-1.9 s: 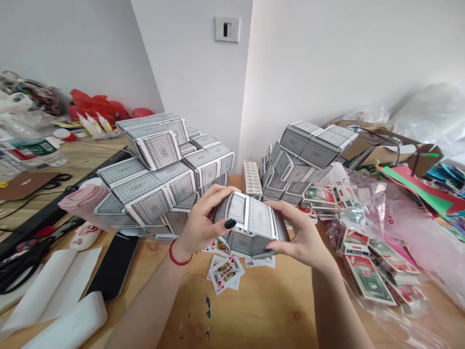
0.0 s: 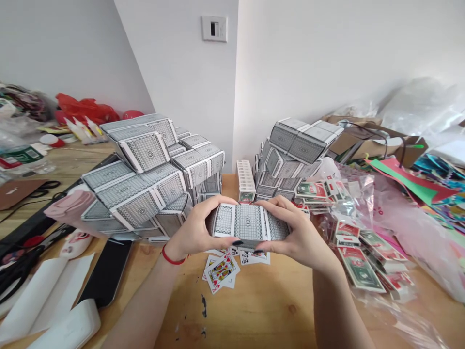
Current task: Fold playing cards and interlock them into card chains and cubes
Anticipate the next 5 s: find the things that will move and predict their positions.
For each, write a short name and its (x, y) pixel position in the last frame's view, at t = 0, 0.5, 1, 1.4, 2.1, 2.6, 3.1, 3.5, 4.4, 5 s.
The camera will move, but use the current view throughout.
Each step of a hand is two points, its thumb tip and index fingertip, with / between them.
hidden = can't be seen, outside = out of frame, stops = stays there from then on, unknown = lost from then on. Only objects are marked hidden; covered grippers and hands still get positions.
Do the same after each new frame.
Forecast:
ring of interlocked folded playing cards: (249, 224) (249, 226) (250, 228) (249, 228) (246, 228) (248, 229) (248, 230) (248, 234) (245, 232) (241, 237)
left hand: (240, 242)/(238, 207) (238, 228)/(242, 201) (240, 226)/(243, 203) (243, 229)/(244, 200) (231, 217)/(238, 197) (231, 220)/(241, 205) (239, 222)/(238, 187) (238, 217)/(249, 199) (243, 218)/(245, 193) (240, 218)/(250, 198)
right hand: (257, 250)/(252, 204) (253, 236)/(251, 207) (254, 235)/(250, 208) (248, 235)/(247, 206) (257, 234)/(254, 202) (256, 227)/(251, 205) (257, 222)/(251, 201) (254, 216)/(247, 197) (271, 199)/(261, 195) (254, 209)/(250, 204)

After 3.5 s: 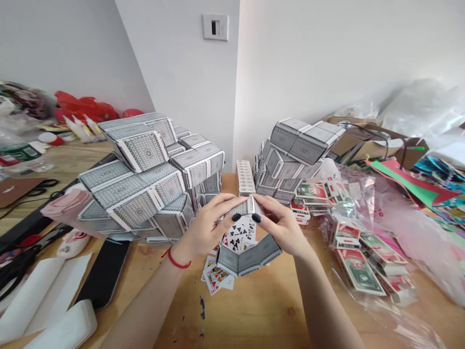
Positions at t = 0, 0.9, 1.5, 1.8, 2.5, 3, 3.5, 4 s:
ring of interlocked folded playing cards: (247, 236) (244, 233) (240, 239) (233, 241) (241, 232) (237, 241) (239, 242) (240, 247)
left hand: (237, 219)/(249, 200) (242, 220)/(245, 194) (240, 219)/(250, 199) (239, 222)/(248, 202) (232, 217)/(244, 206) (238, 229)/(247, 210) (227, 206)/(237, 210) (230, 210)/(238, 194)
right hand: (253, 217)/(247, 198) (271, 201)/(261, 196) (254, 210)/(249, 205) (247, 218)/(243, 204) (262, 210)/(254, 197) (250, 218)/(244, 207) (257, 205)/(249, 209) (258, 203)/(248, 209)

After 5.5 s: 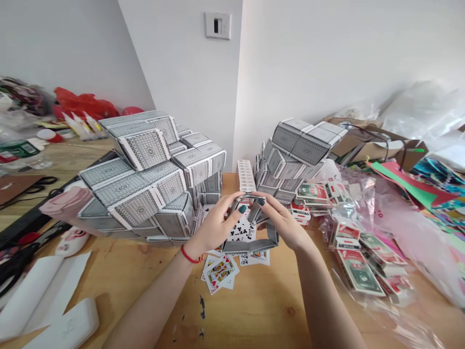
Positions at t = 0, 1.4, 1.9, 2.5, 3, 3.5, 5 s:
ring of interlocked folded playing cards: (246, 226) (250, 249) (246, 254) (245, 263) (247, 259) (249, 262) (263, 289)
clubs face card: hidden hidden (255, 255) (255, 255) (255, 255) (255, 255) (265, 238)
left hand: (242, 210)/(245, 193) (232, 230)/(241, 224) (234, 216)/(239, 215) (230, 232)/(234, 233) (231, 226)/(235, 227) (228, 228)/(235, 229) (237, 230)/(241, 233)
right hand: (261, 203)/(252, 195) (246, 217)/(243, 213) (271, 198)/(264, 199) (259, 230)/(251, 232) (259, 230)/(253, 232) (273, 227)/(266, 226) (271, 232)/(269, 238)

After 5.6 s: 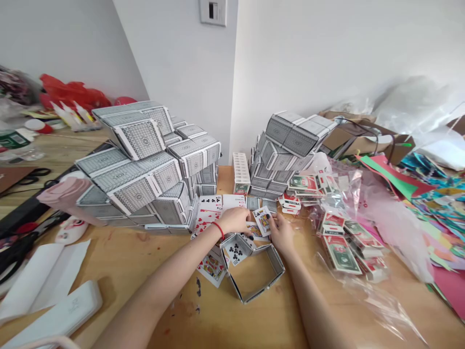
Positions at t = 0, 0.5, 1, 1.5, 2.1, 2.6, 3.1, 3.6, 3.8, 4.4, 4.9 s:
clubs face card: (263, 221) (273, 224) (263, 214) (245, 211) (242, 216) stops
spades face card: (256, 233) (243, 207) (239, 204) (237, 206) (235, 213) (234, 214) (232, 213) (232, 213) (233, 214) (236, 212) hidden
left hand: (253, 236)/(250, 223) (237, 216)/(237, 217) (233, 213)/(233, 214) (240, 215)/(236, 218) (237, 216)/(233, 217) (233, 213)/(226, 219) (233, 212)/(226, 220) (233, 212)/(226, 220) (233, 213)/(226, 220) (234, 213)/(236, 218) (241, 215)/(238, 219)
right hand: (269, 216)/(268, 220) (281, 218)/(280, 221) (269, 212)/(268, 213) (251, 212)/(249, 215) (249, 213)/(250, 219) (248, 215)/(247, 219) (247, 215)/(247, 220) (247, 215)/(245, 220) (246, 216)/(246, 221) (249, 214)/(253, 221) (247, 216)/(254, 224)

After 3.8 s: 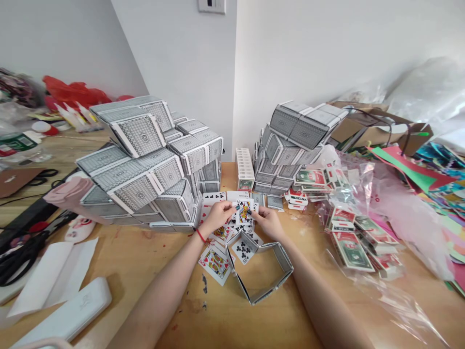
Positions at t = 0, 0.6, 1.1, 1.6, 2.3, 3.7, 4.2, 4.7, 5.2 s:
left hand: (237, 209)/(230, 217) (238, 210)/(240, 215) (245, 212)/(242, 216) (241, 208)/(236, 215) (239, 206)/(234, 215) (242, 209)/(235, 219) (244, 210)/(238, 220) stops
right hand: (251, 213)/(251, 218) (253, 211)/(257, 218) (251, 213)/(259, 221) (250, 213)/(253, 219) (248, 215)/(248, 217) (256, 209)/(252, 208) (259, 207)/(255, 207) (256, 207)/(245, 208) (253, 207)/(249, 214)

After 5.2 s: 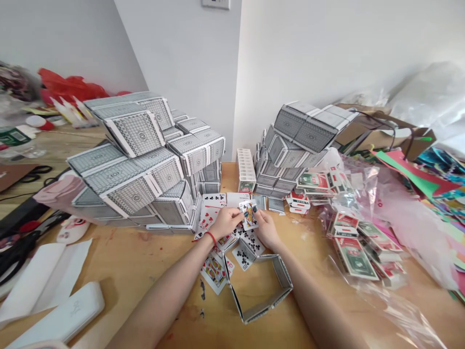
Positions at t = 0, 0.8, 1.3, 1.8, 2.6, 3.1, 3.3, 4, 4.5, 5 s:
left hand: (245, 215)/(240, 225) (249, 216)/(242, 223) (244, 209)/(240, 223) (243, 209)/(241, 226) (243, 209)/(241, 222) (242, 212)/(245, 208) (241, 211)/(242, 209) (243, 209)/(243, 205) (241, 210)/(240, 210) (243, 212)/(243, 211)
right hand: (254, 210)/(250, 217) (256, 210)/(258, 221) (253, 210)/(256, 225) (253, 210)/(258, 228) (254, 209)/(255, 223) (256, 212)/(250, 209) (255, 213)/(249, 207) (256, 210)/(251, 201) (255, 211)/(249, 204) (256, 214)/(253, 211)

